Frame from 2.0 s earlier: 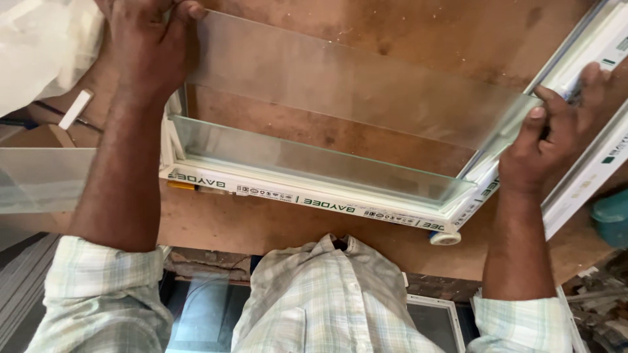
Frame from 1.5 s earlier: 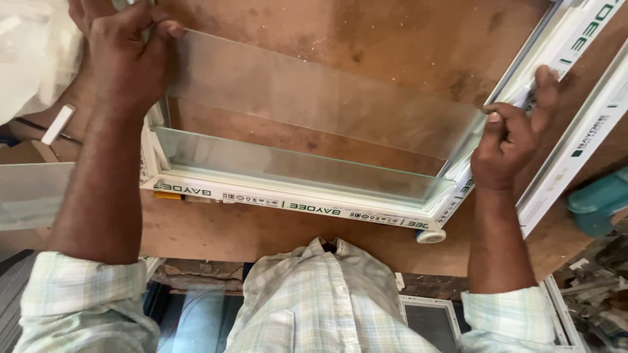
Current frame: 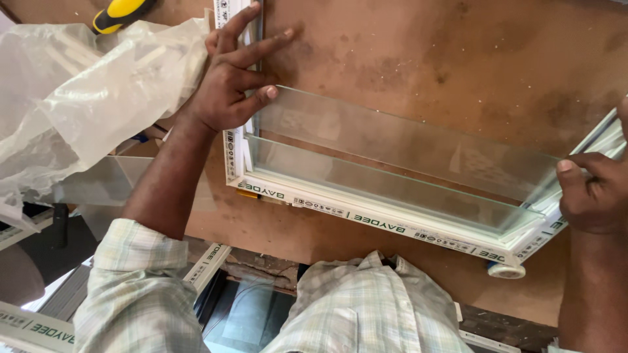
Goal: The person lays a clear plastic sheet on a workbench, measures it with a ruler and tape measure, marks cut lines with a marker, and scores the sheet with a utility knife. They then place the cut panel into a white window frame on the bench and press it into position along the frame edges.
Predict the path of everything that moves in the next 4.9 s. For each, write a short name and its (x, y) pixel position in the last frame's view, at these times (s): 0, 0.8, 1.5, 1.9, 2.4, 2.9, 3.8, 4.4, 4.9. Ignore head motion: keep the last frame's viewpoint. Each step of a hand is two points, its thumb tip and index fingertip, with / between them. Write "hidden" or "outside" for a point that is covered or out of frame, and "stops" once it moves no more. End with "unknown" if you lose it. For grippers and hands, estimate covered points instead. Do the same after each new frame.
white window frame: (432, 98) (415, 96) (411, 93) (417, 92) (419, 98) (423, 94) (409, 92) (433, 90) (410, 97)
clear glass slat: (407, 145) (397, 135) (390, 132) (399, 136) (403, 136) (399, 135) (395, 131) stops
left hand: (276, 98)/(272, 92) (252, 56)/(204, 34) (254, 61)/(231, 51) (256, 63)/(229, 52) (255, 67)/(226, 56) (256, 51)/(231, 46) (254, 48)/(226, 33) (202, 35)/(228, 29) (268, 52)/(239, 36)
right hand: (563, 165)/(566, 161) outside (579, 139)/(598, 145) (576, 141)/(610, 137) (576, 141)/(610, 134) (584, 132)/(615, 124) (590, 130)/(611, 126) outside/(619, 117) outside

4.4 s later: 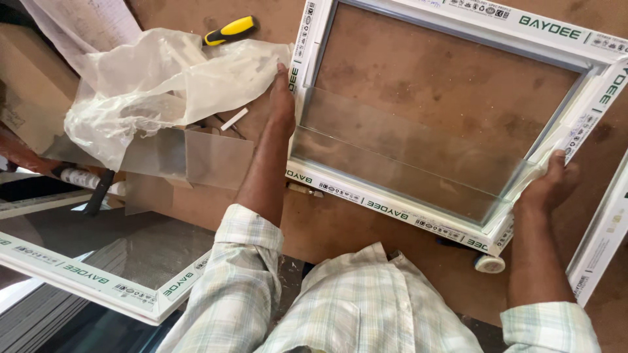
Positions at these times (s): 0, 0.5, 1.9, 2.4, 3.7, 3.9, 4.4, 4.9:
white window frame: (432, 118) (419, 121) (428, 115) (426, 96) (428, 102) (421, 109) (420, 106) (420, 112)
small white tape measure: (490, 264) (490, 264) (538, 213) (357, 65) (384, 84) (459, 210) (482, 299) (494, 292)
left hand: (279, 58)/(290, 62) (319, 78)/(298, 66) (303, 144)/(274, 131) (293, 154)/(279, 139) (295, 149)/(285, 134) (297, 145)/(287, 132) (314, 147)/(295, 129) (338, 183)/(324, 163)
right hand: (564, 149)/(557, 151) (613, 161)/(564, 156) (528, 211)/(551, 190) (366, 81)/(373, 60) (401, 92)/(402, 78) (467, 200)/(459, 191) (484, 263)/(495, 263) (486, 238)/(531, 231)

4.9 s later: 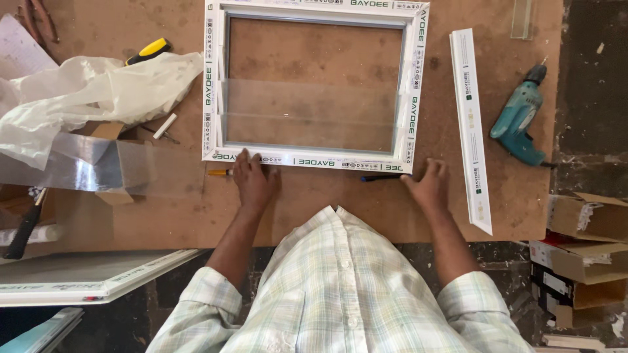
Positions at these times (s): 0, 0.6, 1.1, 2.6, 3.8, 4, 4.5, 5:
white window frame: (312, 83) (316, 66) (316, 59) stops
clear rectangular sheet: (113, 167) (113, 167) (113, 167) (112, 189) (318, 202) (325, 199) stops
small white tape measure: (419, 205) (423, 186) (423, 186) (427, 181) (447, 169) (447, 169) (447, 170) (368, 190)
yellow-handled glass cutter: (224, 173) (224, 173) (224, 173) (224, 173) (224, 173) (238, 175) (251, 154) (248, 135)
black and blue marker pen: (383, 177) (383, 177) (378, 180) (403, 152) stops
left hand: (273, 169)/(255, 153) (274, 154)/(269, 136) (300, 160)/(295, 144) (183, 228)/(194, 228) (268, 177)/(265, 171) (237, 167)/(240, 159) (273, 156)/(272, 144) (355, 188)/(360, 185)
right hand: (403, 177)/(430, 158) (406, 155)/(420, 140) (383, 184)/(383, 165) (417, 195)/(425, 175) (380, 229)/(385, 204) (378, 230)/(386, 208) (421, 188)/(441, 170) (393, 190)/(406, 165)

